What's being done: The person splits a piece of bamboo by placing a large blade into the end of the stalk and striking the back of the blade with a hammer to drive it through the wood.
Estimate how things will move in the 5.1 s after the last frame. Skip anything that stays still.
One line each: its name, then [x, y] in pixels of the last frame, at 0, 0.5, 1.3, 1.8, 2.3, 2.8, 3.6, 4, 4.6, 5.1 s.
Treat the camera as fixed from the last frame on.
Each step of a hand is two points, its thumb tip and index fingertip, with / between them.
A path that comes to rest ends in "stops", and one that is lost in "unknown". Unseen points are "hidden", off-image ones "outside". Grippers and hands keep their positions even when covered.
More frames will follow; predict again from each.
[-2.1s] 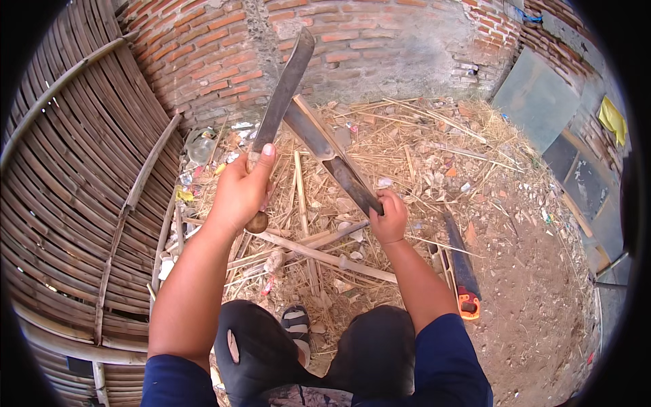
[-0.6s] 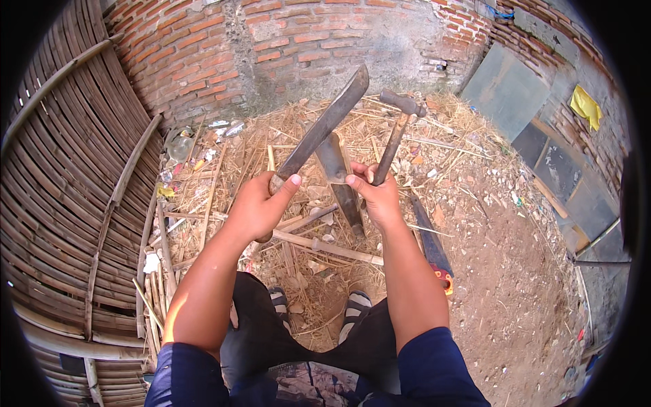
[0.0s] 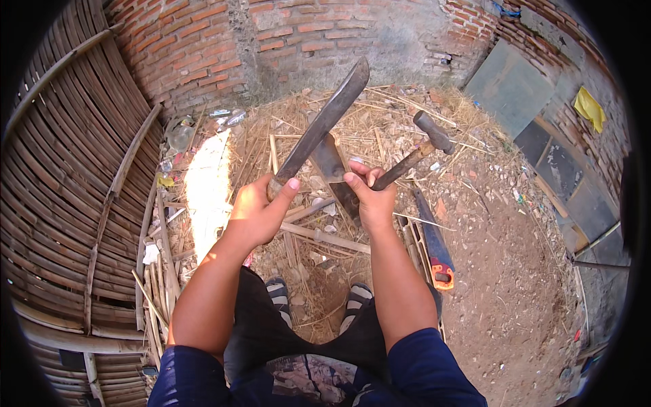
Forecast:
machete with wooden handle: [315, 132] [321, 135] [338, 121] [341, 122] [361, 128] [346, 129] [331, 138] [321, 138] [313, 139] [313, 136]
dark half-round bamboo stalk: [334, 175] [342, 181] [330, 179] [336, 180] [341, 191] [338, 184] [334, 183] [332, 179] [330, 187] [330, 186]
ball-peen hammer: [412, 159] [431, 154] [403, 185] [398, 185] [441, 141] [382, 174] [373, 172] [371, 168] [411, 154] [426, 47]
left hand: [298, 183]/[277, 187] [299, 181]/[269, 188] [312, 168]/[281, 173] [321, 166]/[288, 171] [329, 189]/[296, 173] [322, 187]/[293, 164] [313, 197]/[285, 182] [306, 205]/[277, 187] [282, 197]/[260, 187] [280, 194]/[260, 184]
right hand: [346, 176]/[368, 183] [373, 176]/[388, 188] [344, 185]/[356, 203] [352, 183]/[355, 184] [389, 198]/[413, 203] [345, 184]/[357, 172] [344, 179]/[352, 171] [342, 175]/[350, 168] [368, 193]/[377, 199] [447, 118]/[454, 108]

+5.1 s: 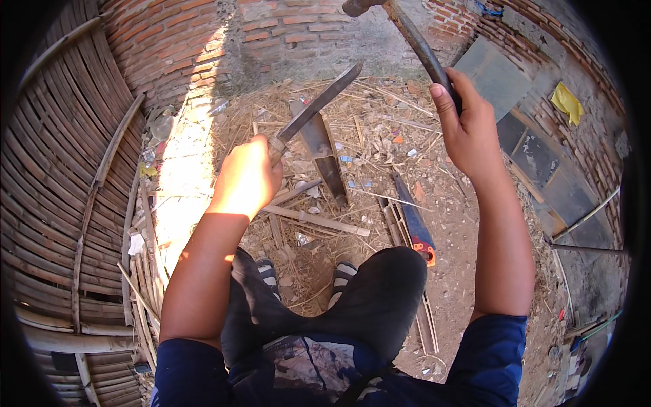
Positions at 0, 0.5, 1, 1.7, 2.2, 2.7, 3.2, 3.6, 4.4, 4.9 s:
machete with wooden handle: [310, 111] [304, 111] [314, 107] [344, 98] [346, 104] [345, 103] [351, 108] [344, 108] [339, 109] [335, 113]
dark half-round bamboo stalk: [324, 155] [320, 156] [324, 148] [346, 143] [345, 148] [346, 148] [349, 153] [344, 151] [340, 149] [337, 150]
ball-peen hammer: [412, 39] [390, 116] [370, 140] [449, 76] [432, 53] [450, 42] [473, 50] [472, 46] [427, 64] [436, 42]
left hand: [279, 163]/[260, 154] [275, 165]/[258, 159] [281, 157]/[270, 144] [300, 139]/[291, 121] [296, 148]/[289, 130] [298, 146]/[289, 131] [301, 153]/[293, 138] [297, 154]/[289, 137] [290, 152]/[287, 137] [287, 156]/[285, 141]
right hand: [428, 93]/[433, 87] [366, 153]/[376, 159] [339, 173]/[345, 167] [456, 118]/[454, 122] [454, 87]/[462, 95] [465, 85]/[472, 94] [475, 91]/[476, 102] [474, 86]/[477, 95] [448, 103]/[461, 111] [456, 83]/[467, 98]

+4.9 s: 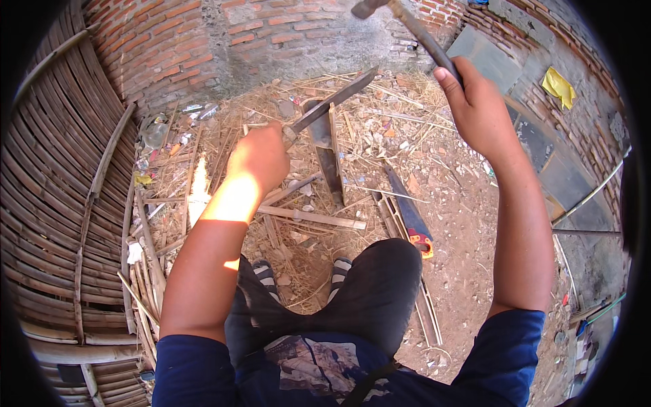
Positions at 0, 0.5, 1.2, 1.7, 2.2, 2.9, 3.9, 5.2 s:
machete with wooden handle: [321, 108] [322, 112] [325, 118] [321, 123] [323, 125] [301, 119] [261, 106] [272, 98]
dark half-round bamboo stalk: [325, 146] [325, 146] [327, 147] [324, 149] [324, 148] [311, 141] [274, 138] [274, 128]
ball-peen hammer: [416, 30] [441, 36] [386, 98] [389, 76] [405, 61] [402, 126] [395, 160] [390, 152]
left hand: [275, 154]/[274, 140] [279, 158]/[273, 143] [284, 161]/[276, 147] [275, 164]/[272, 152] [281, 168]/[274, 154] [278, 160]/[263, 152] [233, 149]/[217, 131] [239, 143]/[230, 127]
right hand: [440, 69]/[453, 84] [444, 78]/[453, 91] [410, 129]/[425, 130] [422, 96]/[434, 101] [420, 100]/[434, 106] [383, 154]/[385, 169] [380, 182]/[382, 194] [383, 182]/[382, 189]

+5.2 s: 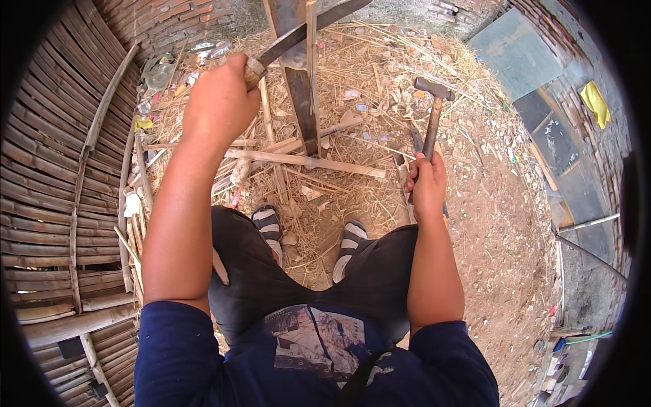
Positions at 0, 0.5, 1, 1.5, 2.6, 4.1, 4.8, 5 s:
machete with wooden handle: [298, 34] [260, 28] [322, 32] [294, 50] [322, 60] [311, 81] [302, 73] [298, 70]
dark half-round bamboo stalk: [298, 71] [274, 65] [315, 70] [298, 84] [316, 91] [306, 94] [295, 75] [291, 72]
ball-peen hammer: [433, 122] [429, 119] [424, 118] [427, 122] [476, 54] [475, 36] [364, 96] [396, 65]
left hand: [249, 88]/[239, 67] [237, 80]/[223, 63] [280, 81]/[266, 70] [257, 104]/[247, 89] [265, 109]/[256, 89] [258, 129]/[253, 115] [257, 118]/[258, 110] [257, 118]/[256, 108]
right hand: [420, 154]/[417, 161] [417, 154]/[411, 159] [414, 155]/[409, 159] [417, 157]/[410, 161] [464, 83]/[462, 74] [448, 84]/[443, 84] [379, 129]/[390, 123] [403, 104]/[409, 101]

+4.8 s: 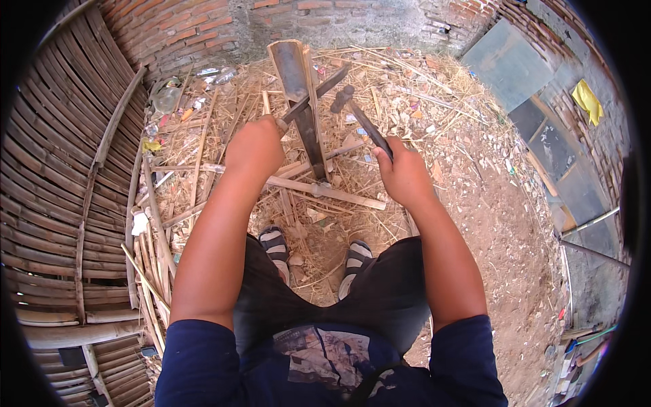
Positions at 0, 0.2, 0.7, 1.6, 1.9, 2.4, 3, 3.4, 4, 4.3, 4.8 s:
machete with wooden handle: [307, 101] [303, 98] [309, 105] [316, 115] [312, 112] [305, 116] [296, 111] [298, 120] [304, 124] [311, 126] [315, 129]
dark half-round bamboo stalk: [301, 103] [297, 100] [302, 101] [311, 101] [306, 99] [298, 97] [287, 90] [290, 94] [298, 95] [308, 95] [312, 96]
ball-peen hammer: [364, 121] [391, 91] [355, 93] [354, 112] [392, 66] [373, 89] [353, 118] [343, 113] [349, 116] [404, 74] [373, 96]
left hand: [267, 143]/[267, 136] [266, 143]/[265, 134] [278, 145]/[270, 134] [292, 143]/[276, 137] [291, 141]/[273, 134] [284, 141]/[270, 142] [281, 135]/[264, 145] [283, 139]/[266, 143] [289, 146]/[273, 149] [296, 150]/[279, 149] [299, 151]/[282, 156]
right hand: [378, 151]/[388, 145] [399, 127]/[404, 124] [374, 123]/[382, 120] [369, 137]/[376, 139] [396, 112]/[396, 110] [383, 129]/[385, 126] [371, 144]/[376, 145] [358, 138]/[367, 133] [367, 141]/[370, 143] [401, 122]/[391, 119] [390, 131]/[386, 132]

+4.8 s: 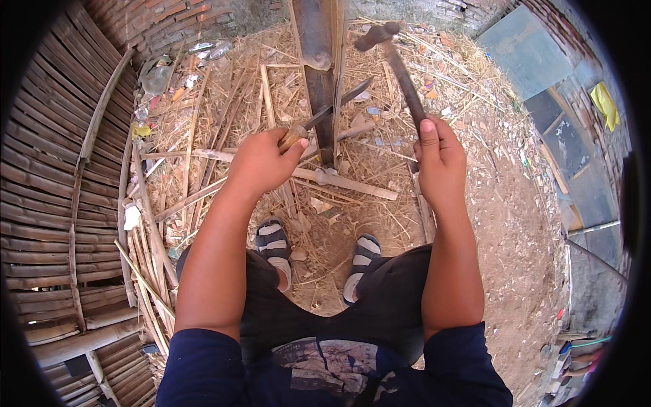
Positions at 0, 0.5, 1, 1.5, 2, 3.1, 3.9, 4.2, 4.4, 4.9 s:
ball-peen hammer: [402, 76] [380, 96] [363, 119] [373, 111] [436, 75] [413, 73] [430, 74] [367, 113] [392, 84] [366, 116]
right hand: [423, 124]/[415, 123] [406, 130]/[404, 132] [383, 143]/[385, 142] [390, 138]/[394, 136] [426, 126]/[421, 119] [414, 122]/[413, 118] [419, 123]/[417, 116] [383, 139]/[386, 139] [406, 121]/[405, 117] [381, 138]/[383, 139]

